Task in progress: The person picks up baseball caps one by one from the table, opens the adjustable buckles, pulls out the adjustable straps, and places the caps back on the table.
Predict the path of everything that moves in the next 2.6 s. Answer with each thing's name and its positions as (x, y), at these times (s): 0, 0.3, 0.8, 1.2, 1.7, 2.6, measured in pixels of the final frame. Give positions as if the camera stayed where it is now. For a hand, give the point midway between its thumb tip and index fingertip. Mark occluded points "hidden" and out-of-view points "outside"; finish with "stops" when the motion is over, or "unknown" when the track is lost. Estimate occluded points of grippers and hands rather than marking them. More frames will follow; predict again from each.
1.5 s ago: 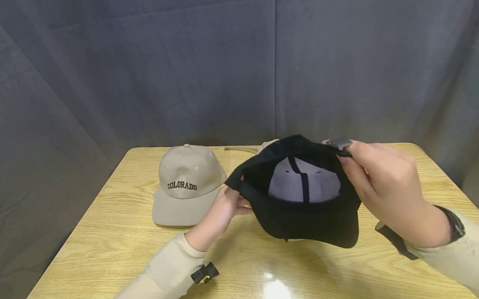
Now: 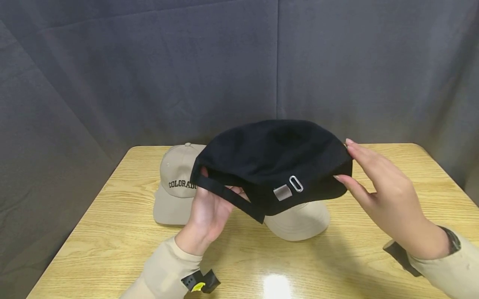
right hand: (336, 163) (340, 165) (337, 173) (337, 181) (326, 191) unknown

